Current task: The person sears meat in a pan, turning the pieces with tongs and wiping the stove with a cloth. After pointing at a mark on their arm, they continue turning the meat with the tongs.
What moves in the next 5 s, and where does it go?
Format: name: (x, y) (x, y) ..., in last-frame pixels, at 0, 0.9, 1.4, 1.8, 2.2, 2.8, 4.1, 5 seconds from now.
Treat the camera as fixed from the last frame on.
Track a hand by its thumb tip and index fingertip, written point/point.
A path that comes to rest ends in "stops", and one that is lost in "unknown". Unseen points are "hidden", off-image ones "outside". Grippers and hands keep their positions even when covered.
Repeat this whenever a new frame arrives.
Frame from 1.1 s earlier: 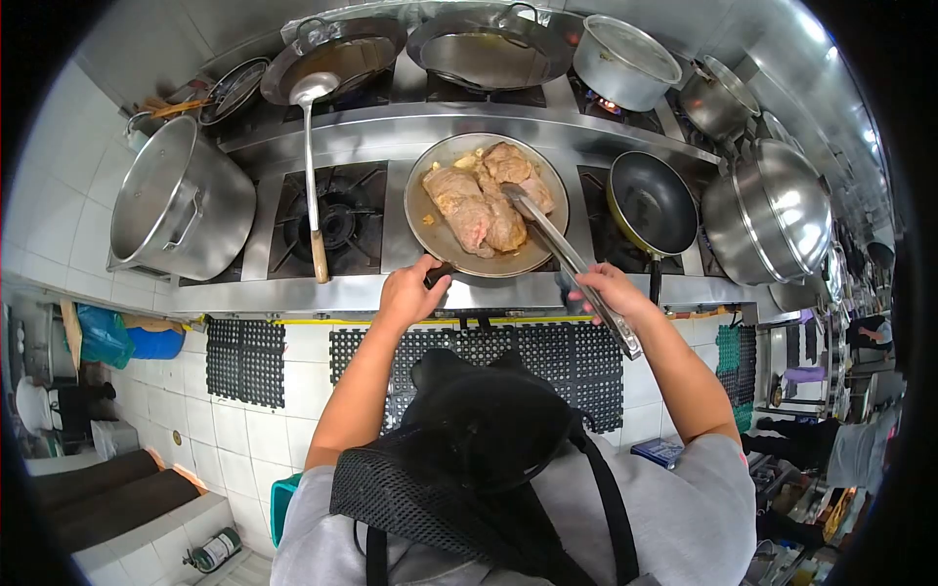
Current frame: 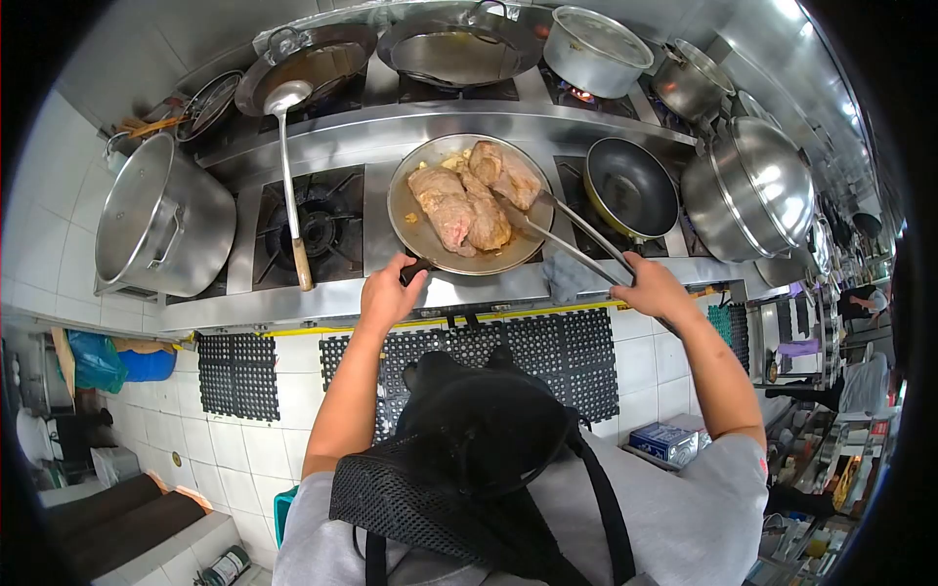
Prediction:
long metal tongs: (589, 249) (602, 301) (543, 273) (549, 247) (592, 269) (594, 258) (569, 245) (554, 289)
right hand: (618, 288)/(627, 253) (625, 302)/(594, 312) (557, 271)/(534, 286) (558, 267)/(560, 280) (606, 269)/(605, 295) (609, 279)/(615, 261) (613, 268)/(586, 224) (579, 317)/(574, 298)

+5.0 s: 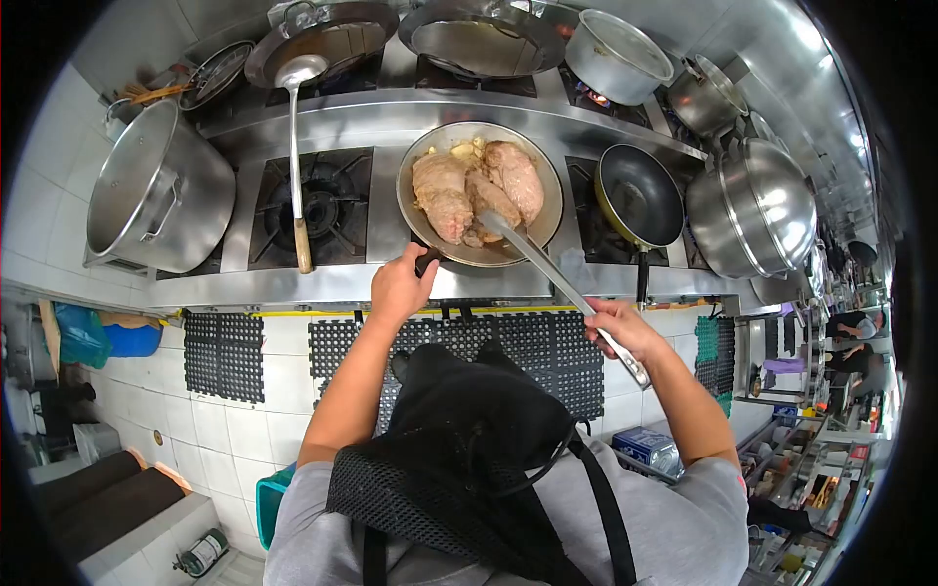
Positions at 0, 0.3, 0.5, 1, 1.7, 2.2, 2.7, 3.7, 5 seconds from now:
long metal tongs: (563, 290) (545, 304) (543, 308) (562, 315) (540, 264) (588, 278) (581, 287) (548, 275) (563, 261)
left hand: (436, 259)/(422, 251) (437, 260)/(424, 251) (438, 260)/(425, 251) (446, 264)/(432, 252) (446, 262)/(432, 254) (437, 260)/(423, 252) (449, 264)/(433, 257) (455, 266)/(441, 257) (452, 262)/(441, 250)
right hand: (586, 320)/(581, 301) (578, 318)/(542, 317) (572, 323)/(529, 319) (590, 342)/(565, 334) (578, 315)/(579, 266) (603, 320)/(602, 292) (608, 336)/(615, 277) (571, 314)/(579, 265) (585, 303)/(591, 258)

